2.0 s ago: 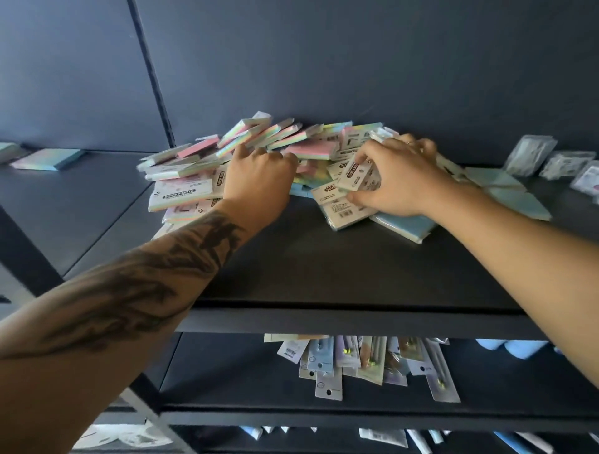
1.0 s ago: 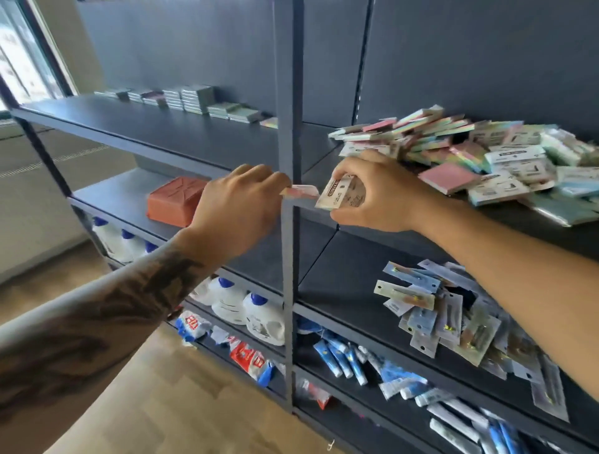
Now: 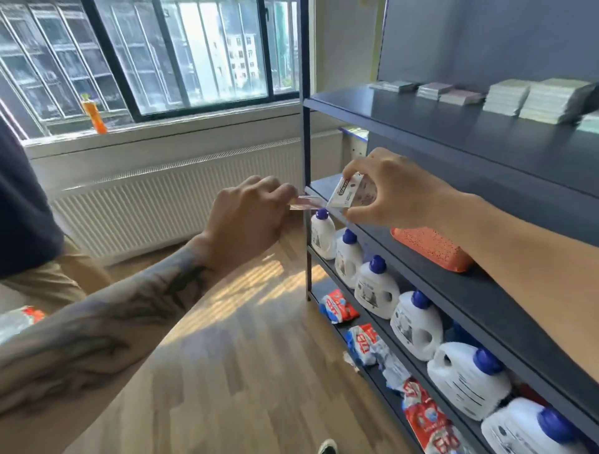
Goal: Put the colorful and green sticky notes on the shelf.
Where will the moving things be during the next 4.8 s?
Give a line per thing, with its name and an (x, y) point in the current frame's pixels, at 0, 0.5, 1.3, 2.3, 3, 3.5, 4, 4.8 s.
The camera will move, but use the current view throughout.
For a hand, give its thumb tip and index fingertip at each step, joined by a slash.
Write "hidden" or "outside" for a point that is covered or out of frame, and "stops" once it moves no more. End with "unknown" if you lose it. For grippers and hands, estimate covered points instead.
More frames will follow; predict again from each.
rainbow striped sticky note pack: (305, 203) (358, 107) (425, 100) (443, 87) (442, 78) (444, 75) (457, 78) outside
green sticky note pack: (352, 191) (401, 99) (467, 115) (464, 119) stops
left hand: (292, 203)/(293, 194) (348, 105)/(353, 101) (422, 103)/(426, 100) (434, 92)/(439, 93) (431, 77)/(439, 85) (431, 85)/(440, 87) (445, 74)/(447, 89) outside
right hand: (346, 213)/(345, 180) (389, 109)/(396, 94) (435, 108)/(453, 97) (450, 87)/(450, 77) (454, 76)/(464, 68) (451, 81)/(465, 75) (444, 93)/(462, 74) outside

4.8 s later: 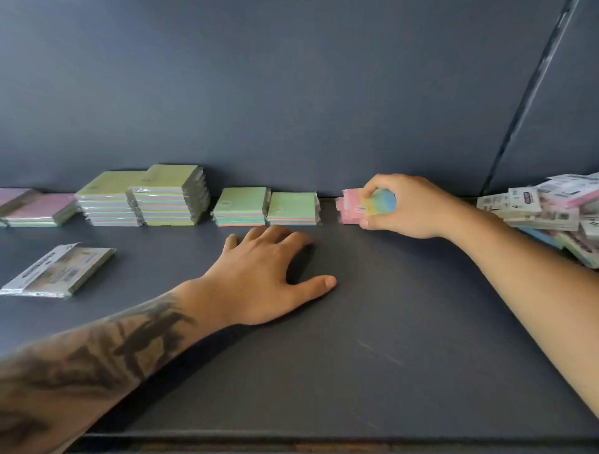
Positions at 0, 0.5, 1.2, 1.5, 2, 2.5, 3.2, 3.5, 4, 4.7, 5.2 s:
green sticky note pack: (59, 270) (59, 270) (59, 270) (58, 272) (76, 272) (69, 234) (31, 263) (37, 270) (220, 237) (292, 201) (291, 199)
left hand: (334, 275)/(314, 246) (331, 276)/(312, 243) (168, 293)/(175, 256) outside/(55, 256) outside/(52, 254) (19, 242)/(32, 245) outside/(24, 253) (9, 263)/(36, 261) (143, 286)/(162, 249) (242, 274)/(244, 245) (255, 288)/(259, 254)
right hand: (360, 224)/(365, 201) (352, 220)/(353, 198) (236, 233)/(244, 216) (74, 277)/(80, 258) (47, 295)/(58, 261) (56, 220)/(50, 232) outside/(12, 258) outside/(20, 253) (201, 274)/(218, 226) (289, 216)/(291, 196) (300, 254)/(305, 213)

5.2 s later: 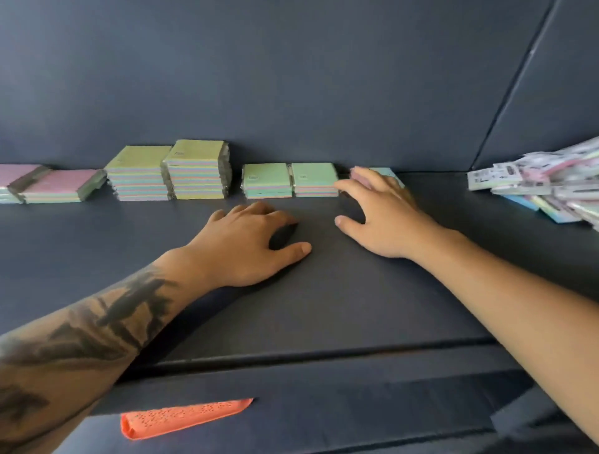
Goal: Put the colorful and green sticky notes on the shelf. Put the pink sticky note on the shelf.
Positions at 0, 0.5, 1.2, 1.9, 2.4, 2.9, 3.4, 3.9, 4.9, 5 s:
pink sticky note pack: hidden hidden hidden outside outside outside outside hidden (36, 262) (55, 248)
left hand: (312, 244)/(297, 221) outside/(493, 300) outside outside outside outside outside unknown
right hand: (336, 219)/(335, 183) outside/(594, 328) outside outside outside outside outside unknown

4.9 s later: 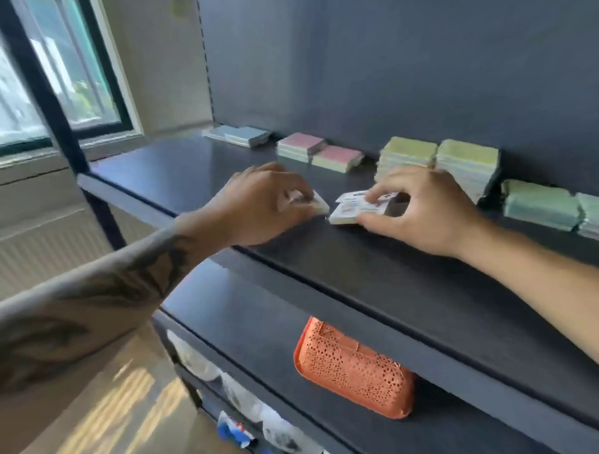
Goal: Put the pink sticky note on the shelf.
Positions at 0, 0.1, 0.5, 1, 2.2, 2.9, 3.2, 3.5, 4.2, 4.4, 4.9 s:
pink sticky note pack: (306, 201) (317, 194) (336, 196) (340, 176) (331, 169) (331, 151) (334, 152) stops
pink sticky note pack: (360, 208) (373, 209) (386, 208) (374, 205) (374, 205) (374, 205) (374, 205) (374, 205) (374, 205) (374, 205) (394, 201)
left hand: (321, 206)/(313, 198) (330, 201)/(331, 194) (330, 218)/(363, 181) (316, 202)/(335, 183) (324, 166)/(335, 170) (284, 178)/(291, 166) (284, 178)/(291, 167) (285, 179)/(290, 168) (302, 187)/(306, 176) (346, 206)/(355, 185) (375, 191)/(379, 205)
right hand: (361, 218)/(368, 205) (373, 224)/(382, 211) (358, 206)/(363, 192) (358, 176)/(363, 193) (315, 193)/(337, 158) (323, 164)/(334, 147) (327, 164)/(336, 146) (325, 168)/(337, 145) (329, 157)/(335, 145) (375, 180)/(378, 181) (392, 209)/(396, 200)

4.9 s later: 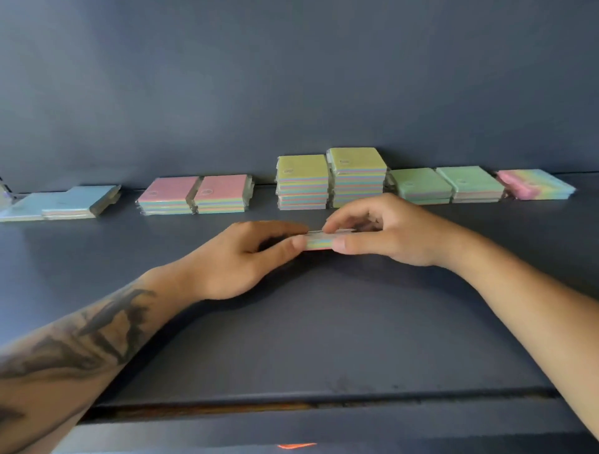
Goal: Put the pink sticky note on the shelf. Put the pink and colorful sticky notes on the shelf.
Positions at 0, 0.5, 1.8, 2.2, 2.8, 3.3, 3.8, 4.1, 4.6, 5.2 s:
pink sticky note pack: (326, 240) (308, 210) (231, 181) (214, 189) (215, 183) (223, 182) stops
left hand: (304, 237)/(305, 243) (287, 227)/(274, 204) (187, 219)/(190, 219) (182, 257)/(186, 234) (185, 257)/(188, 231) (202, 283)/(200, 255) outside unknown
right hand: (329, 251)/(323, 234) (327, 236)/(324, 214) (223, 208)/(233, 175) (212, 205)/(214, 184) (215, 197)/(212, 178) (220, 224)/(215, 182) outside unknown

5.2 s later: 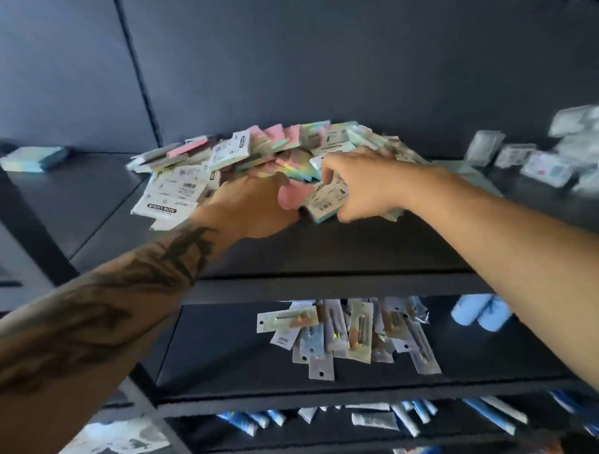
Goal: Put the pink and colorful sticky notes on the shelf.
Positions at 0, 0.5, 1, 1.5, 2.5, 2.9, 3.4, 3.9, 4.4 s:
pink sticky note pack: (295, 194) (253, 218) outside hidden outside outside outside outside outside
colorful sticky note pack with white label: (328, 199) (303, 207) outside hidden outside outside outside outside outside
left hand: (298, 208)/(291, 192) (272, 242)/(244, 200) unknown
right hand: (342, 216)/(329, 185) (310, 229)/(294, 195) outside unknown

